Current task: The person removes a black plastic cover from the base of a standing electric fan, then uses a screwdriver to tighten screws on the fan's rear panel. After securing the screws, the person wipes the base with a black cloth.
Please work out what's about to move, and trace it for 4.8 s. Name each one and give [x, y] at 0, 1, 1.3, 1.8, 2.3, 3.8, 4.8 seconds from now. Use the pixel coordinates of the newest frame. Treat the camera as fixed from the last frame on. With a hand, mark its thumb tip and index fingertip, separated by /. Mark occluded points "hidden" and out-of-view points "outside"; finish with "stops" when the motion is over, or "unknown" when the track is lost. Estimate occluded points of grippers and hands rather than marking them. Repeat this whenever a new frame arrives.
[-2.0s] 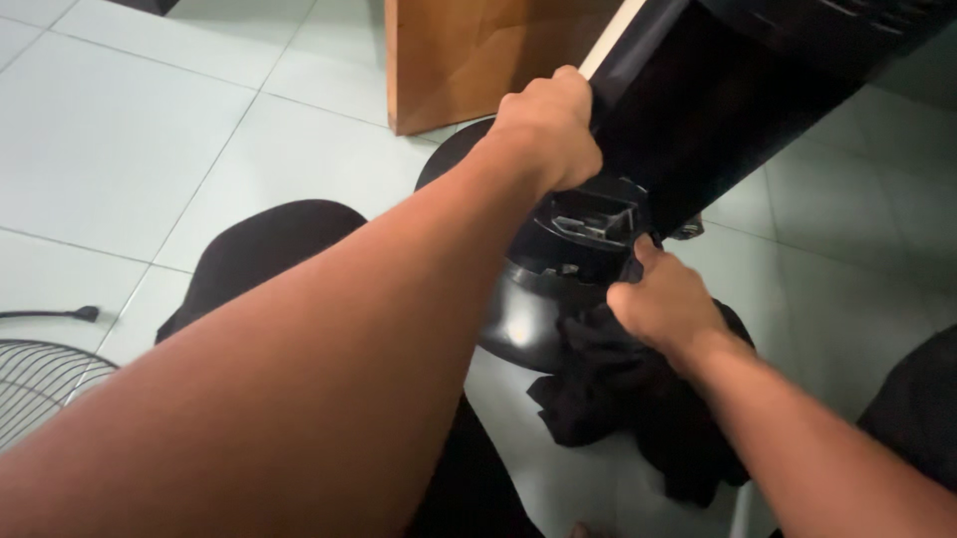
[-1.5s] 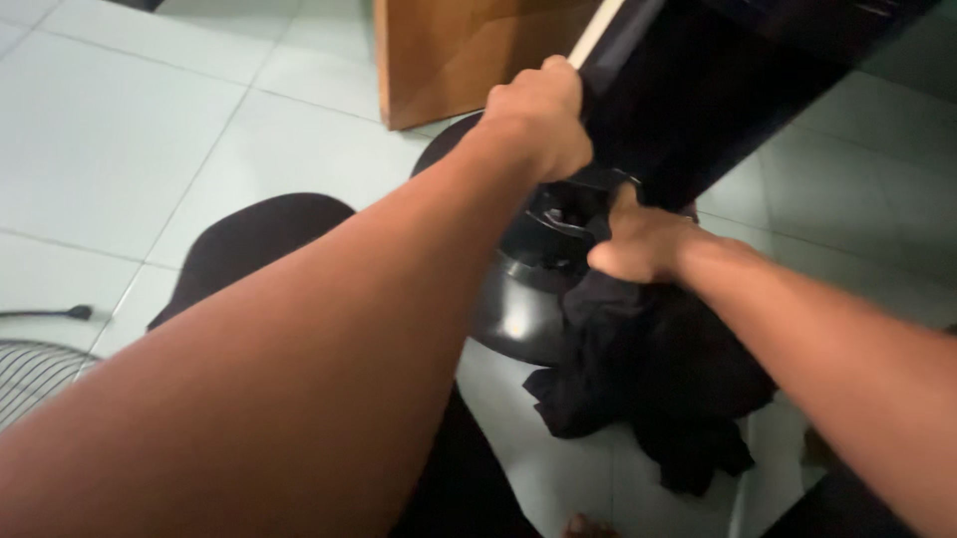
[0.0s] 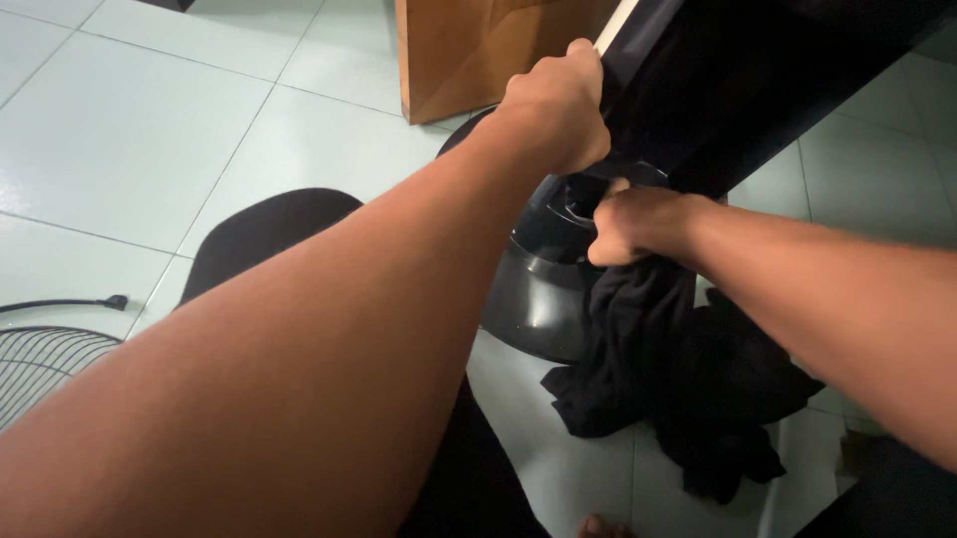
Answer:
black cloth: [670, 374] [774, 305] [807, 300] [790, 305] [733, 352] [684, 345] [682, 312]
left hand: [581, 140]/[570, 78] [592, 138]/[582, 70] [586, 138]/[575, 78] [620, 109]/[565, 73] [789, 225]/[758, 158] [593, 180]/[512, 153] [572, 133]/[537, 199]
right hand: [615, 249]/[625, 209] [822, 254]/[777, 241] [914, 283]/[855, 273] [903, 267]/[836, 274] [759, 282]/[733, 250] [647, 218]/[641, 207] [652, 209]/[655, 212]

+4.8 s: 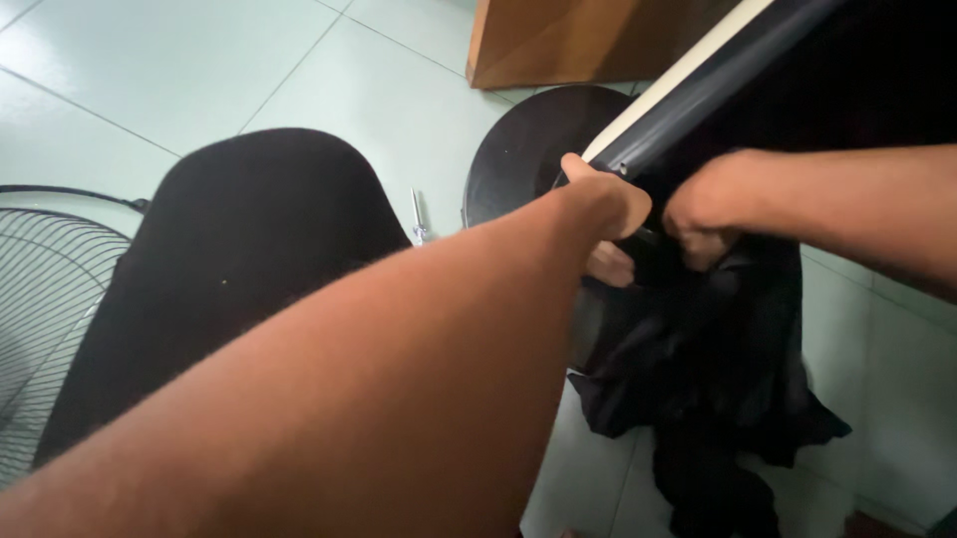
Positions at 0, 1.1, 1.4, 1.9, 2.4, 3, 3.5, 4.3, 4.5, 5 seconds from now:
black cloth: [710, 366] [692, 350] [688, 345] [694, 343] [683, 346] [690, 349] [690, 340] [949, 443] [949, 452] outside
left hand: [650, 145]/[586, 207] [605, 147]/[584, 216] [614, 154]/[575, 202] [627, 175]/[564, 187] [649, 202]/[565, 174] [626, 183]/[583, 189] [634, 184]/[556, 157] [627, 186]/[571, 177] [623, 192]/[590, 196] [652, 211]/[608, 189]
right hand: [708, 247]/[709, 251] [692, 239]/[683, 232] [695, 238]/[690, 230] [688, 229]/[693, 232] [647, 211]/[647, 209] [701, 235]/[642, 221] [699, 232]/[651, 230] outside outside outside

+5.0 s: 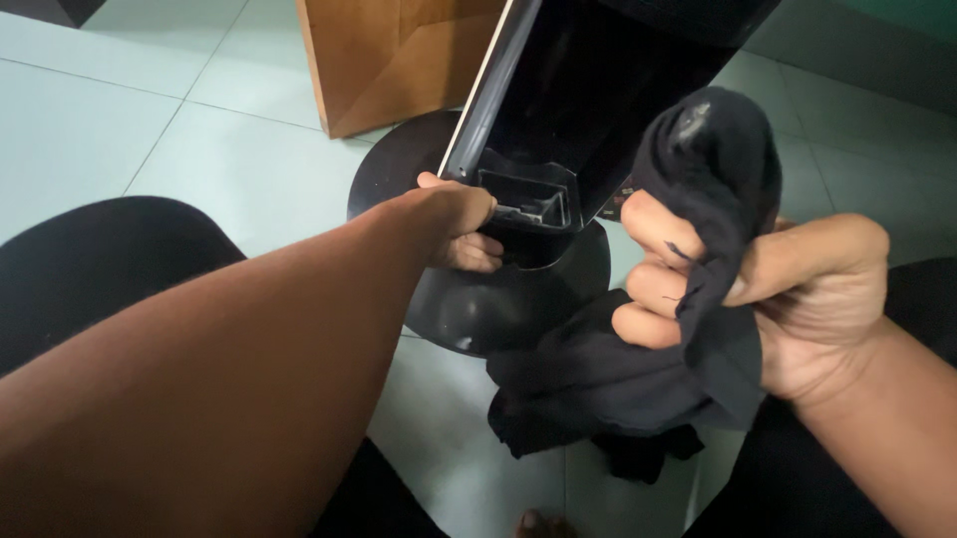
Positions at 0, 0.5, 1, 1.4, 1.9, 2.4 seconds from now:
black cloth: [665, 336] [656, 342] [585, 336] [592, 330] [586, 307] [578, 267]
left hand: [490, 207]/[454, 198] [490, 205]/[457, 200] [495, 198]/[460, 201] [527, 157]/[498, 207] [586, 126]/[570, 175] [556, 106]/[563, 144]
right hand: [733, 283]/[762, 253] [722, 291]/[721, 252] [619, 224]/[577, 261] [617, 199]/[580, 241] [620, 201]/[603, 251] [694, 161]/[644, 182]

